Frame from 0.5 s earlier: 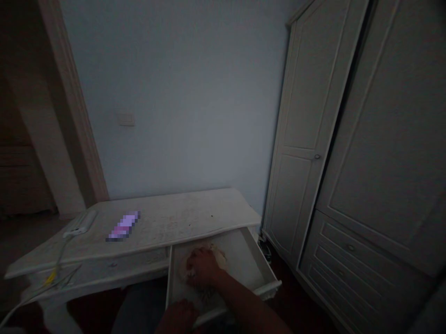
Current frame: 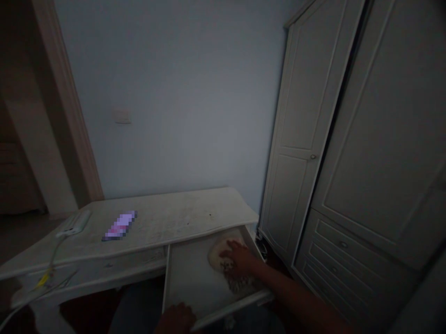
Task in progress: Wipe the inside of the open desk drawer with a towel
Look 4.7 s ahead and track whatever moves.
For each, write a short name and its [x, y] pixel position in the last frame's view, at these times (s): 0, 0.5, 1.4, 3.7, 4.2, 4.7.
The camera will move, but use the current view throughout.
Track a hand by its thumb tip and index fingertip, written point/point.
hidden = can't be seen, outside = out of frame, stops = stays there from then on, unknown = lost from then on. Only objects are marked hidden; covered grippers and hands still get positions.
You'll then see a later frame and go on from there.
cream towel with dark pattern: [230, 263] [192, 275] [202, 262] [192, 275] [234, 264] [191, 290]
right hand: [228, 279]/[221, 256] [178, 282]/[178, 261] [190, 267]/[191, 253] [185, 297]/[182, 285] [232, 275]/[225, 267] [178, 304]/[176, 297]

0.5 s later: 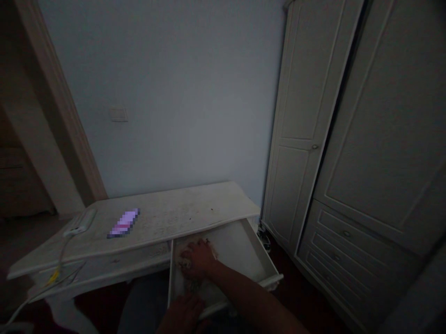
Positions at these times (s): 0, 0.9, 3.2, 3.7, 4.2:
cream towel with dark pattern: [197, 266] [205, 254] [196, 266] [237, 254] [196, 280]
left hand: [202, 319]/[204, 310] [186, 296]/[190, 282] unknown
right hand: [183, 273]/[182, 253] [194, 259]/[194, 245] [190, 286]/[187, 275] [235, 265]/[228, 258] [184, 293]/[182, 286]

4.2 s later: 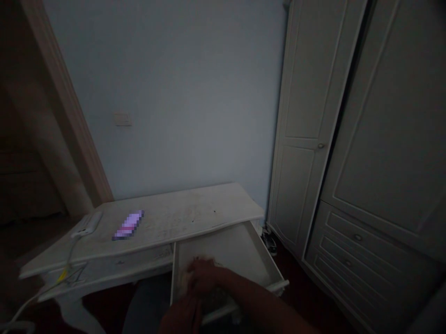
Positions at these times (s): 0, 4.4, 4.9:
cream towel with dark pattern: [199, 283] [226, 249] [204, 295]
left hand: [194, 305]/[200, 304] [193, 302]/[197, 293] [198, 304]/[202, 306]
right hand: [187, 296]/[185, 289] [220, 240]/[223, 230] [210, 306]/[202, 289]

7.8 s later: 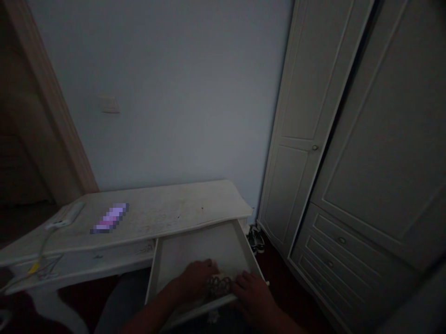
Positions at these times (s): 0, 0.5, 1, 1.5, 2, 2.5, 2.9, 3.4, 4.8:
cream towel with dark pattern: [213, 285] [185, 246] [222, 264] [184, 251] [227, 249] [193, 289] [194, 236] [225, 272] hidden
left hand: [213, 293]/[220, 276] [178, 250]/[188, 238] [220, 265]/[226, 257] [181, 262]/[190, 244] [224, 257]/[229, 244] [187, 297]/[201, 277] [190, 242]/[194, 233] [230, 283]/[228, 273] unknown

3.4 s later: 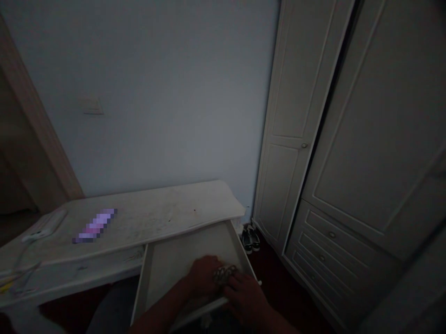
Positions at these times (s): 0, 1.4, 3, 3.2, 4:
cream towel with dark pattern: [218, 274] hidden [205, 255] [203, 274] [206, 277]

